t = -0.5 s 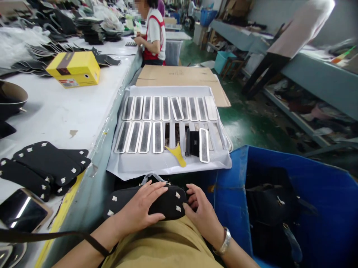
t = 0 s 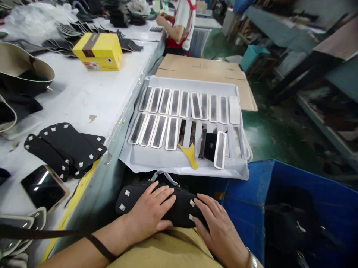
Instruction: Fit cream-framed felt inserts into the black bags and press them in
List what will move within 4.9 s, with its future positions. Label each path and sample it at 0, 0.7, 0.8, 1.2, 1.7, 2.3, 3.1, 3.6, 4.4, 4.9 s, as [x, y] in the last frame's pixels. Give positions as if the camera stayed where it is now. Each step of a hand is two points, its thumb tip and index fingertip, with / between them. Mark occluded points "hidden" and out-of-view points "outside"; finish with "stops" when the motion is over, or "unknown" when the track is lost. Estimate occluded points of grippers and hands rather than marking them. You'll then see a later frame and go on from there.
black bag with studded oval base: [162, 205] [154, 207] [154, 208] [152, 205] [154, 202] [152, 204] [148, 205] [146, 207] [144, 203] [143, 206]
left hand: [171, 225]/[177, 200] [152, 223]/[163, 196] [152, 222]/[163, 195] [151, 226]/[159, 185] [153, 222]/[161, 183] [119, 202]/[122, 175] [109, 197]/[112, 195] [112, 200]/[109, 204] [113, 198]/[116, 191] [112, 198]/[125, 185]
right hand: [199, 217]/[195, 201] [178, 223]/[176, 206] [178, 224]/[174, 204] [169, 226]/[168, 191] [168, 207]/[170, 194] [168, 196]/[170, 191] [131, 212]/[132, 188] [129, 211]/[130, 188] [133, 211]/[125, 191] [131, 213]/[126, 191]

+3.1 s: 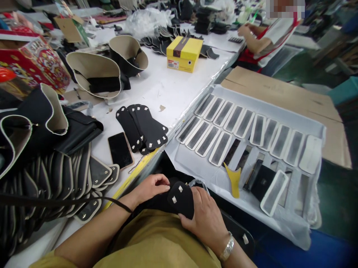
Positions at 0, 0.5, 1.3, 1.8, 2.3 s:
left hand: [170, 188]/[169, 186] [173, 193]/[166, 194] [172, 190]/[173, 184] [174, 191]/[182, 183] [174, 197]/[182, 184]

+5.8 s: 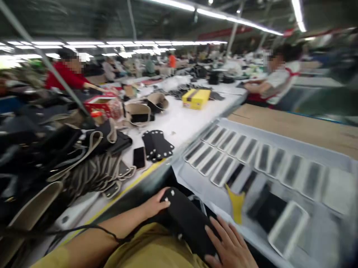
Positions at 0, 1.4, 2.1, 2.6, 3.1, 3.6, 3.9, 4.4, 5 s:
black bag with studded oval base: [195, 227] [194, 223] [194, 221] [192, 221] [191, 223] [193, 218] [193, 217] [193, 221] [192, 221]
left hand: [170, 203]/[173, 191] [198, 248]/[217, 223] [193, 238]/[216, 215] [188, 233]/[209, 214] [189, 234]/[205, 220] [192, 232]/[204, 222] [192, 234]/[204, 222] [193, 235]/[200, 222] [192, 240]/[208, 218]
right hand: [212, 261]/[207, 233] [228, 253]/[226, 240] [208, 260]/[216, 227] [208, 258]/[214, 229] [205, 259]/[214, 226] [208, 251]/[213, 224] [207, 249]/[213, 224] [211, 226]/[211, 228] [207, 223]/[204, 231]

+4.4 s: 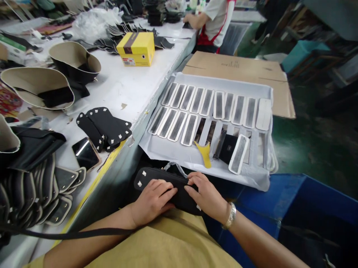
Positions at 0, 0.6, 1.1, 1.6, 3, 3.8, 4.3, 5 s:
left hand: [173, 204]/[177, 189] [174, 207]/[183, 181] [174, 208]/[184, 178] [173, 207]/[185, 181] [172, 206]/[179, 191] [169, 203]/[177, 189] [168, 206]/[175, 193] [148, 200]/[153, 191]
right hand: [188, 187]/[188, 189] [183, 187]/[182, 194] [179, 189]/[180, 196] [179, 194]/[173, 194] [186, 211]/[185, 184] [184, 209]/[184, 185] [184, 198]/[183, 185] [179, 205]/[171, 195]

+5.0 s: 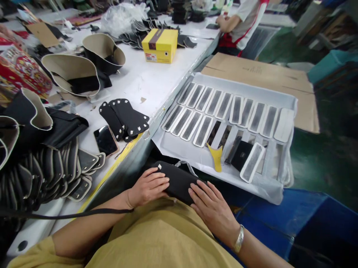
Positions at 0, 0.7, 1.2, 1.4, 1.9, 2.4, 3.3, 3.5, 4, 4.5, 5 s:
black bag with studded oval base: [182, 185] [183, 182] [182, 182] [182, 183] [179, 181] [181, 184] [178, 182] [179, 179] [178, 182] [183, 187] [183, 187]
left hand: [164, 193]/[170, 185] [162, 174]/[159, 159] [161, 176]/[160, 159] [160, 176]/[159, 160] [148, 166]/[154, 161] [154, 181]/[152, 192] [154, 164]/[159, 160] [153, 164]/[159, 160] [155, 167]/[160, 162] [154, 171]/[160, 161] [160, 168]/[164, 164]
right hand: [194, 203]/[187, 191] [179, 194]/[174, 182] [172, 190]/[177, 168] [170, 189]/[175, 168] [169, 187]/[174, 169] [168, 188]/[173, 168] [164, 191]/[164, 166] [161, 189]/[161, 165] [187, 199]/[183, 177] [205, 188]/[200, 172] [195, 184]/[192, 180]

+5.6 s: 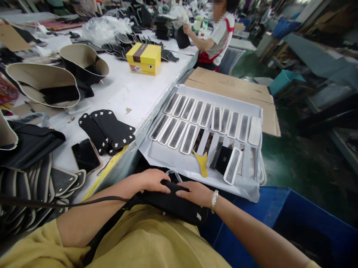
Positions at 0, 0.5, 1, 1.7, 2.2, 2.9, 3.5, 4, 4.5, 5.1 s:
black bag with studded oval base: [175, 199] [172, 201] [168, 201] [167, 208] [170, 212] [170, 212] [175, 207] [171, 205] [170, 206] [166, 204]
left hand: [168, 192]/[170, 184] [163, 206]/[170, 188] [163, 206]/[166, 203] [165, 207]/[167, 204] [169, 207]/[172, 205] [166, 209]/[173, 209] [165, 215]/[169, 207] [140, 190]/[143, 175] [141, 198]/[142, 176] [139, 206]/[141, 175]
right hand: [178, 193]/[175, 188] [182, 208]/[182, 189] [177, 210]/[173, 204] [177, 209]/[173, 208] [189, 220]/[174, 213] [183, 218]/[175, 214] [175, 220]/[166, 211] [169, 227]/[161, 214] [151, 220]/[146, 206] [166, 221]/[160, 206]

